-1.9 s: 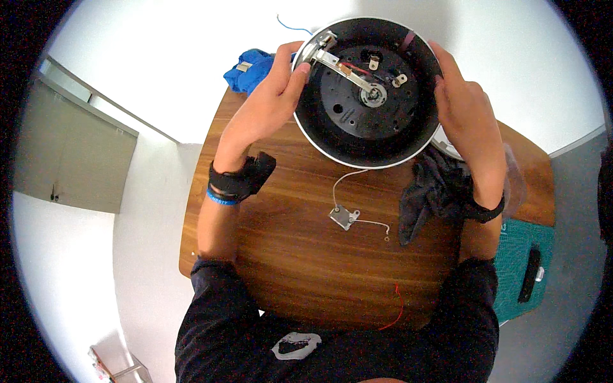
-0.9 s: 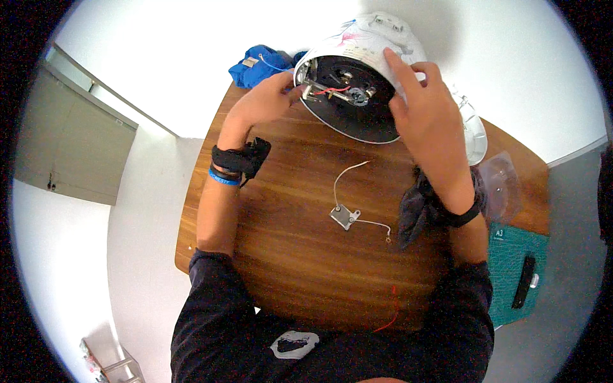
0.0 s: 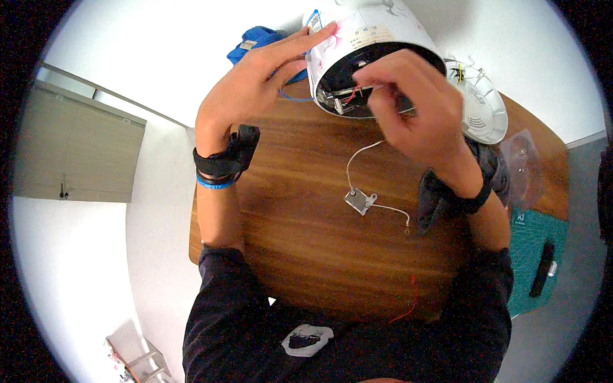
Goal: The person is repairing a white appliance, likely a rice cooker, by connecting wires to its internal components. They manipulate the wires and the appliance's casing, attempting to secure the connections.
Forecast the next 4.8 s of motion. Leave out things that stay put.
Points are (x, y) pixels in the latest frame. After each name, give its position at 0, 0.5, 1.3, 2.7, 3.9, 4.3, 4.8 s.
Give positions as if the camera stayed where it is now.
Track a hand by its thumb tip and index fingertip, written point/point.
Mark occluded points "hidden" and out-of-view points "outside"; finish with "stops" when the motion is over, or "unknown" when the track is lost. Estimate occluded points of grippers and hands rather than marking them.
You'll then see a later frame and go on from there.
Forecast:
white rice cooker body: (372, 56) (379, 58) (389, 62) (389, 73) (379, 60) stops
thin blue wire: (295, 99) (295, 99) (335, 137) (339, 132) stops
left hand: (306, 72)/(338, 31) (324, 95)/(360, 39) (327, 105)/(380, 31) (336, 122)/(375, 33) (328, 115)/(372, 34) (336, 115)/(374, 33) (333, 117)/(372, 34)
right hand: (374, 86)/(365, 72) (341, 113)/(341, 101) (343, 104)/(347, 117) (347, 168)/(350, 157) (366, 142)/(363, 135) (361, 140)/(356, 135) (356, 146)/(362, 142)

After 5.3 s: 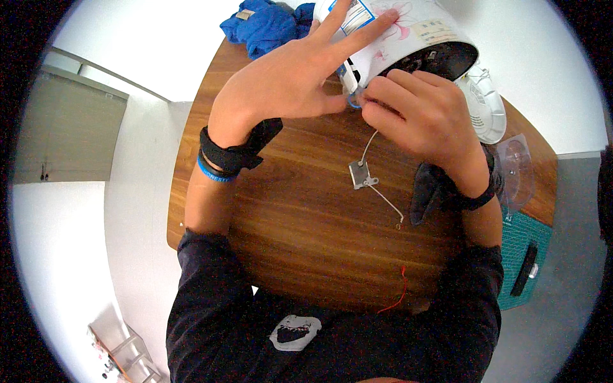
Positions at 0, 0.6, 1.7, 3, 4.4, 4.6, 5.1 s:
left hand: (344, 93)/(397, 13) (349, 93)/(400, 10) (360, 119)/(384, 12) (345, 101)/(382, 7) (343, 100)/(383, 6) (345, 99)/(393, 4) (337, 99)/(386, 4)
right hand: (374, 117)/(380, 113) (373, 115)/(376, 109) (375, 100)/(373, 86) (363, 100)/(367, 84) (355, 99)/(369, 88) (364, 100)/(367, 88) (370, 85)/(368, 82)

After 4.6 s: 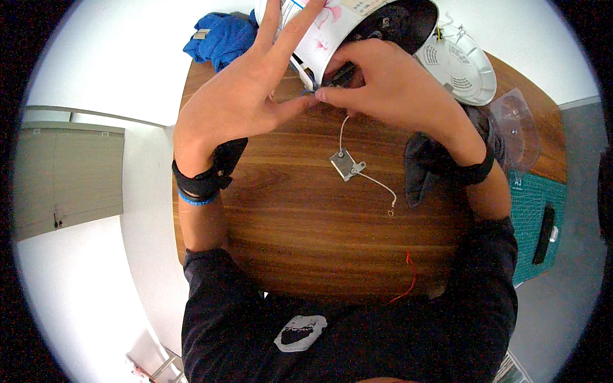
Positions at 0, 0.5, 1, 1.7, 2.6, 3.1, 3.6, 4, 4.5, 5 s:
thin blue wire: (312, 92) (310, 91) (311, 92) (315, 89) (316, 89) (316, 89) (321, 88) (317, 91) (319, 92) (328, 87)
left hand: (305, 96)/outside (297, 97)/outside (302, 104)/outside (319, 97)/outside (323, 91)/outside (310, 99)/outside (306, 88)/outside (287, 84)/outside (304, 88)/outside (318, 93)/outside
right hand: (324, 91)/(329, 77) (329, 73)/(329, 70) (328, 66)/(344, 60) (340, 58)/(352, 51) (347, 71)/(345, 56) (345, 73)/(337, 66) (351, 72)/(337, 69) (351, 71)/(336, 66) (351, 73)/(337, 68) (348, 77)/(342, 71)

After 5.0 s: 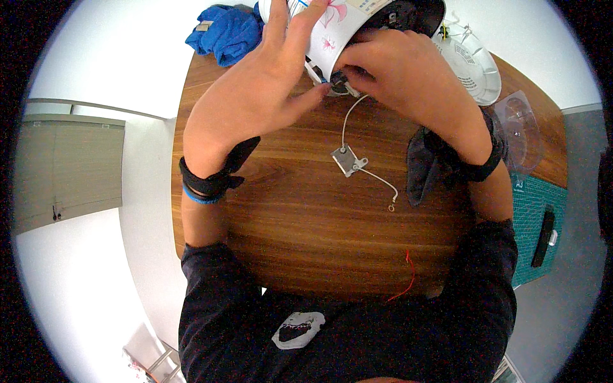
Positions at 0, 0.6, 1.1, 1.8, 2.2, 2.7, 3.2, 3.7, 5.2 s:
white rice cooker body: (352, 23) (350, 24) (348, 24) (348, 26) (349, 30) (344, 32) (351, 31) (353, 33) (344, 6)
thin blue wire: (330, 81) (346, 66) (352, 70) (349, 70) (347, 71) (352, 55) (350, 71) hidden hidden
left hand: (321, 87)/outside (321, 84)/outside (305, 57)/outside (337, 83)/outside (319, 65)/outside (313, 65)/outside (336, 66)/outside (339, 77)/(358, 1) (347, 51)/outside
right hand: (352, 72)/(345, 65) (362, 60)/(356, 47) (368, 64)/(358, 50) (353, 67)/(354, 54) (350, 71)/(354, 56) (359, 61)/(377, 56) (356, 86)/(349, 70) (340, 99)/(353, 81) outside

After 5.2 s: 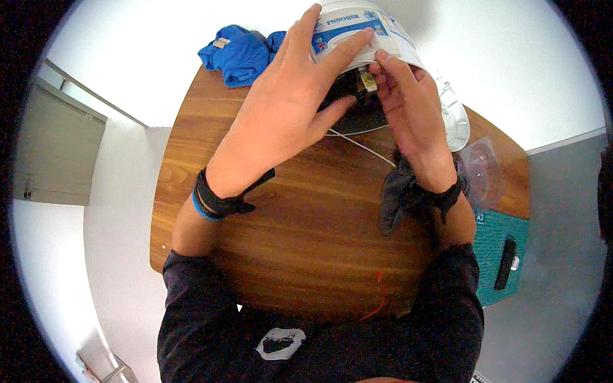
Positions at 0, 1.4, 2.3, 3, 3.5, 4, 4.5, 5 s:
white rice cooker body: (360, 63) (345, 61) (357, 73) (361, 82) (368, 86) (362, 83) stops
left hand: (356, 100)/(362, 32) (296, 68)/(346, 26) (330, 97)/(351, 37) (329, 89)/(352, 43) (328, 94)/(362, 46) (316, 85)/(355, 56) (318, 84)/(357, 58) (314, 84)/(344, 42)
right hand: (380, 55)/(369, 50) (388, 88)/(366, 79) (381, 87)/(384, 57) (382, 101)/(385, 67) (393, 111)/(403, 77) (384, 101)/(382, 75) (383, 103)/(393, 73) (393, 110)/(396, 68)

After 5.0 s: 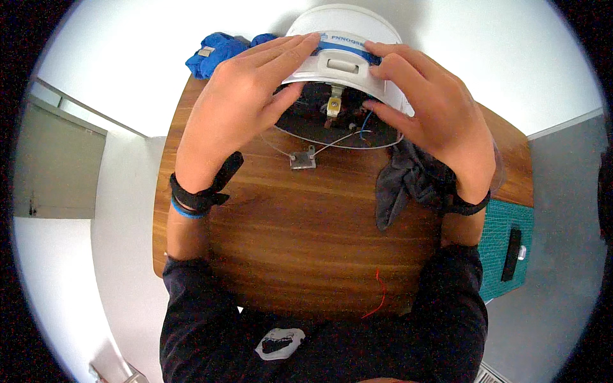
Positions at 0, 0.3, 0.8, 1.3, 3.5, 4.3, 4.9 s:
white rice cooker body: (341, 75) (339, 73) (342, 73) (345, 80) (348, 90) (333, 85) (327, 77)
left hand: (293, 83)/(318, 37) (282, 75)/(318, 30) (287, 78)/(321, 32) (323, 129)/(343, 40) (340, 115)/(331, 48) (300, 115)/(325, 36) (310, 91)/(326, 32)
right hand: (377, 102)/(374, 58) (373, 96)/(373, 59) (383, 100)/(380, 65) (418, 99)/(386, 43) (396, 86)/(368, 41) (392, 105)/(360, 53) (368, 85)/(340, 45)

